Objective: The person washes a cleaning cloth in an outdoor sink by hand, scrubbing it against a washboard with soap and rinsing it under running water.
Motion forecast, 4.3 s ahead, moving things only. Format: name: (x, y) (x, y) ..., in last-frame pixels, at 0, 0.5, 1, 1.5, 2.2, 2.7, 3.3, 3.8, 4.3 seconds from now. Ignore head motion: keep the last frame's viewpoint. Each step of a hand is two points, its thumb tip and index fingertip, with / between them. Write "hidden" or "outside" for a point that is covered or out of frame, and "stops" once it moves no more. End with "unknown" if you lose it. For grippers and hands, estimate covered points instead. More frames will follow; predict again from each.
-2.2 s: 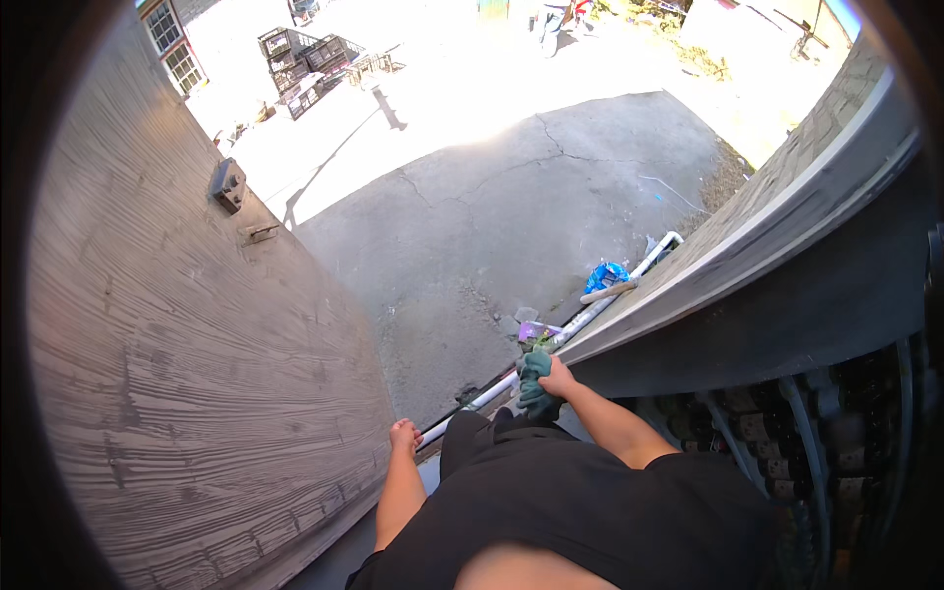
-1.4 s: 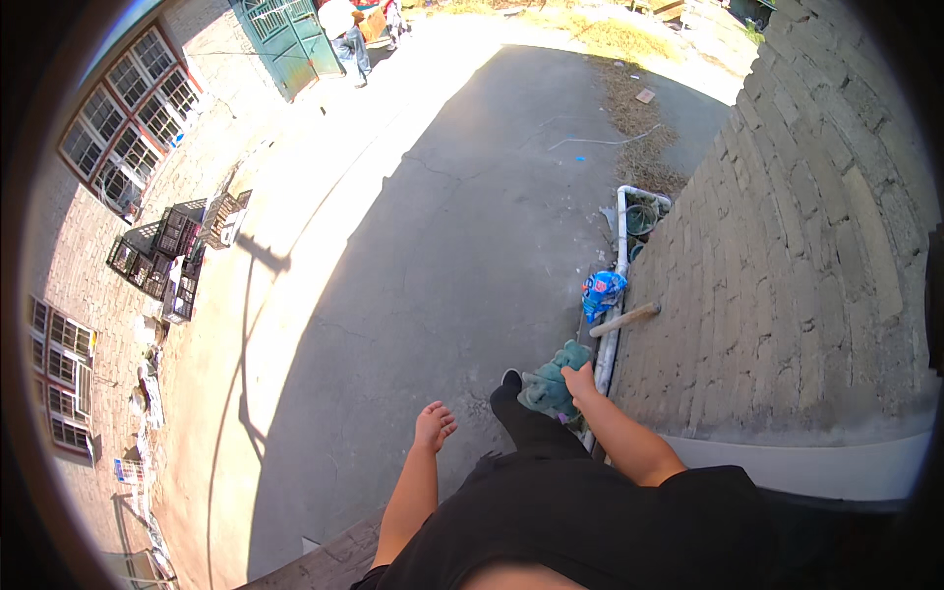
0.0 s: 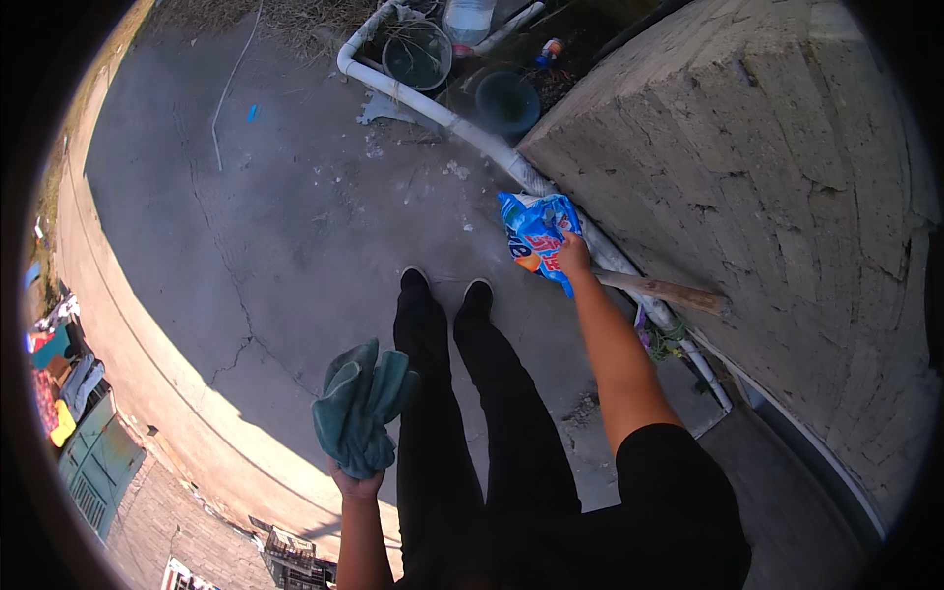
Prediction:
green cleaning cloth: (360, 406) (344, 357) (331, 340) (264, 332) hidden hidden hidden hidden outside
blue detergent bag: (538, 236) (546, 243) (548, 244) (540, 217) (540, 217) (540, 217) (540, 217) hidden hidden
left hand: (330, 434)/(352, 410) (314, 375)/(338, 363) (301, 358)/(326, 348) (243, 350)/(269, 330) unknown
right hand: (564, 242)/(564, 231) (560, 219)/(560, 216) (562, 224)/(568, 218) (557, 247)/(559, 246) outside outside unknown

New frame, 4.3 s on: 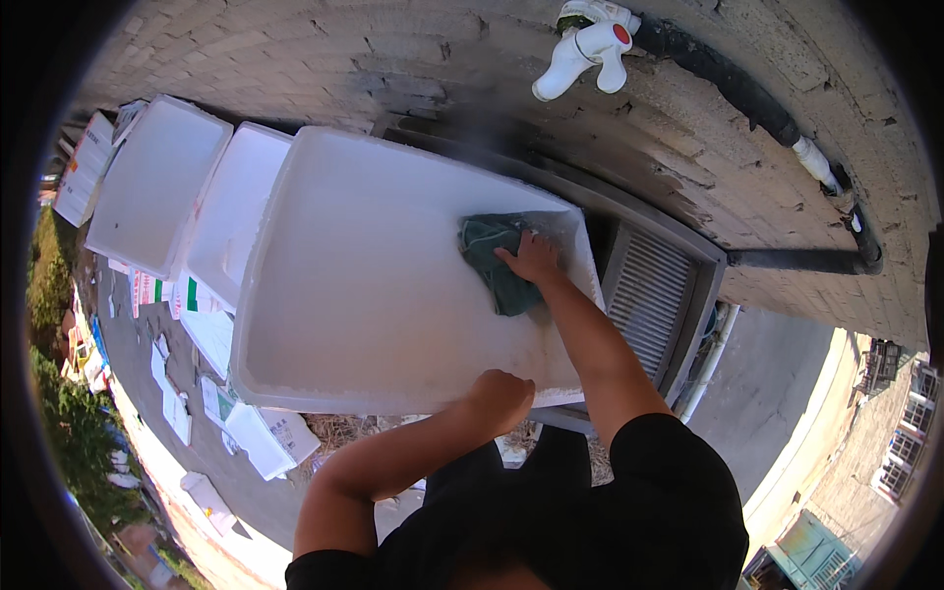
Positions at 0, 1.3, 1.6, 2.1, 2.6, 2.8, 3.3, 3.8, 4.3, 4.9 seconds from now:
green cleaning cloth: (501, 261) (544, 246) (530, 247) (529, 255) (532, 287) (531, 278) (528, 268) (531, 268) (521, 284) (523, 305)
large white foam box: (413, 273) (447, 248) (442, 253) stops
left hand: (518, 405)/(515, 396) (480, 380)/(488, 369) (478, 394)/(487, 373) (524, 302)/(507, 299) (509, 269)/(525, 272) (502, 286)/(503, 290) (493, 314)/(483, 315) (493, 310)/(489, 314) stops
right hand: (510, 245)/(530, 234) (602, 253)/(617, 241) (537, 259)/(558, 234) (542, 251)/(555, 225) (532, 282)/(541, 266) (534, 262)/(538, 238) (525, 260)/(539, 251) (527, 268)/(539, 240) (513, 275)/(517, 244) (520, 294)/(523, 267)

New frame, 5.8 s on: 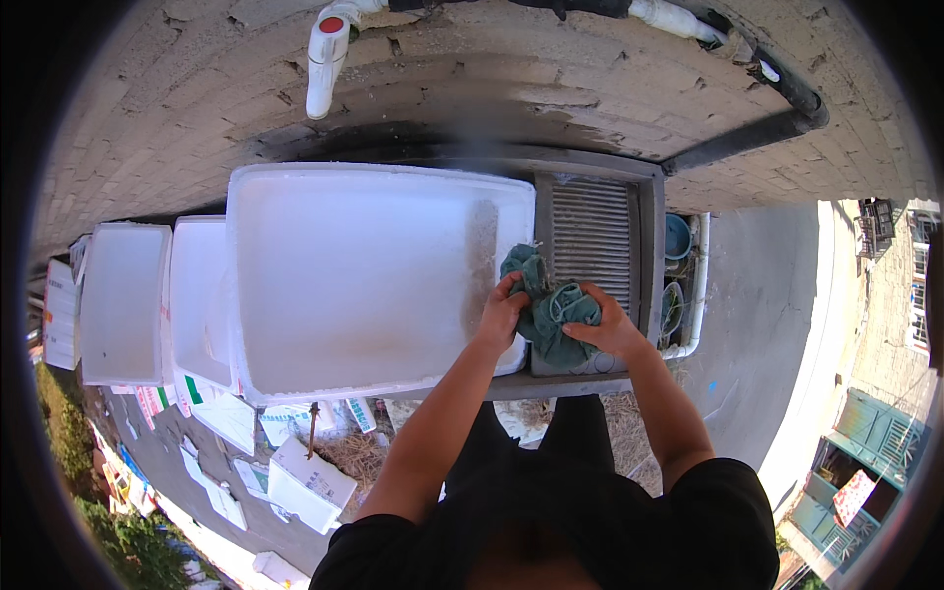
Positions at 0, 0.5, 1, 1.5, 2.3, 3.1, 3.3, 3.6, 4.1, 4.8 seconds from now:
green cleaning cloth: (552, 311) (582, 317) (590, 283) (583, 277) (588, 302) (586, 252) (583, 304) (581, 241) (583, 270) (586, 282)
left hand: (529, 294)/(531, 274) (583, 296)/(572, 274) (584, 221)/(578, 202) (574, 246)/(571, 226) (579, 315)/(579, 298) (582, 235)/(579, 217) (574, 297)/(576, 278) (576, 201)/(570, 193) (576, 264)/(577, 248) (581, 280)/(580, 261)
right hand: (566, 329)/(574, 291) (585, 307)/(582, 289) (591, 244)/(591, 229) (589, 241)/(593, 229) (594, 311)/(596, 294) (596, 239)/(598, 219) (587, 298)/(592, 276) (594, 206)/(592, 201) (588, 272)/(592, 252) (591, 282)/(595, 262)

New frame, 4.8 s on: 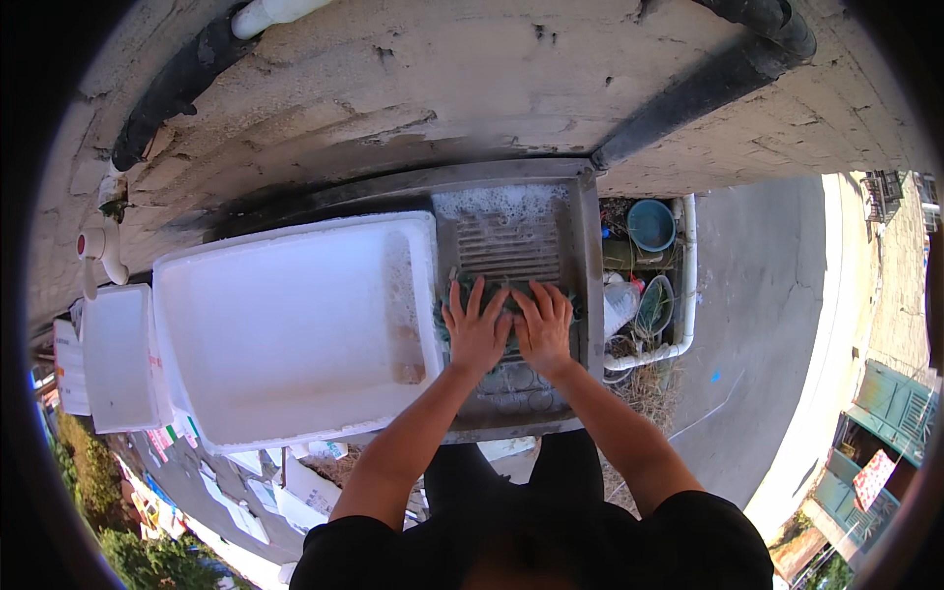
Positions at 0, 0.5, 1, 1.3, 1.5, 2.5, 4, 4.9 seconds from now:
green cleaning cloth: (510, 313) (502, 310) (501, 305) (508, 355) (509, 351) (501, 309) (502, 346) (510, 352)
left hand: (505, 311)/(502, 288) (501, 315)/(493, 295) (491, 259)/(479, 239) (512, 370)/(510, 353) (507, 352)/(504, 339) (502, 295)/(499, 277) (508, 359)/(503, 338) (510, 349)/(508, 336)
right hand: (516, 313)/(518, 289) (515, 317)/(513, 291) (513, 265)/(518, 247) (520, 382)/(520, 360) (522, 364)/(522, 346) (514, 297)/(518, 281) (510, 373)/(517, 342) (519, 366)/(521, 339)

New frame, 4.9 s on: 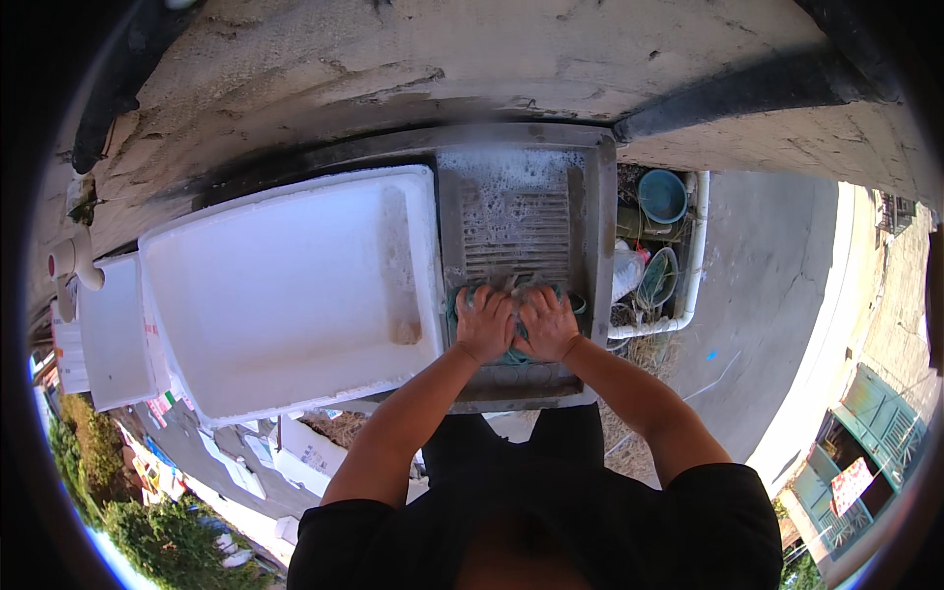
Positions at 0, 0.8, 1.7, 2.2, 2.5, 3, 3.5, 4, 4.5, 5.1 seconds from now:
green cleaning cloth: (512, 322) (389, 296) (359, 301) stops
white faucet handle with red cap: (75, 265) (75, 265) (74, 244) (68, 258) stops
left hand: (512, 317)/(511, 304) (364, 314)/(357, 305) (104, 192)/(90, 181) (102, 184)/(77, 183) (160, 234)/(170, 215) (217, 201)/(218, 186) (117, 245)/(76, 205) (154, 220)/(161, 202) (229, 183)/(240, 171) (194, 189)/(207, 171)
right hand: (519, 335)/(524, 308) (401, 279)/(398, 264) (431, 307)/(438, 304) (414, 324)/(424, 320) (300, 283)/(305, 283) (209, 187)/(199, 191) (179, 207)/(176, 214) (180, 211)/(176, 219) (120, 348)/(123, 354) (174, 207)/(185, 216)

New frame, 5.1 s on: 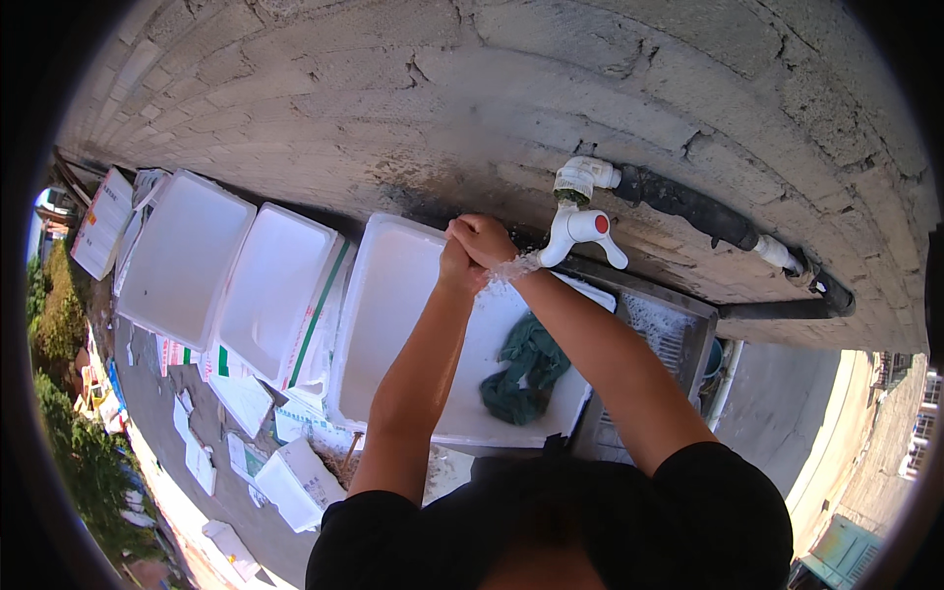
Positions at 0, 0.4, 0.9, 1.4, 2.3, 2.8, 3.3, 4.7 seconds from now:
green cleaning cloth: (525, 370) (525, 370) (525, 370) (525, 370) (531, 372) (534, 350) (507, 345) (644, 384)
left hand: (461, 222)/(481, 217) (477, 283)/(467, 237) (538, 329)/(564, 272) (498, 283)/(502, 235) (518, 404)/(503, 390) (482, 347)/(482, 341) (533, 288)/(493, 247) (640, 362)/(631, 343)
right hand: (451, 226)/(452, 239) (400, 204)/(398, 221) (375, 271)/(378, 289) (467, 238)/(458, 244) (543, 339)/(545, 327) (578, 337)/(584, 319) (511, 363)/(525, 340) (642, 377)/(642, 366)

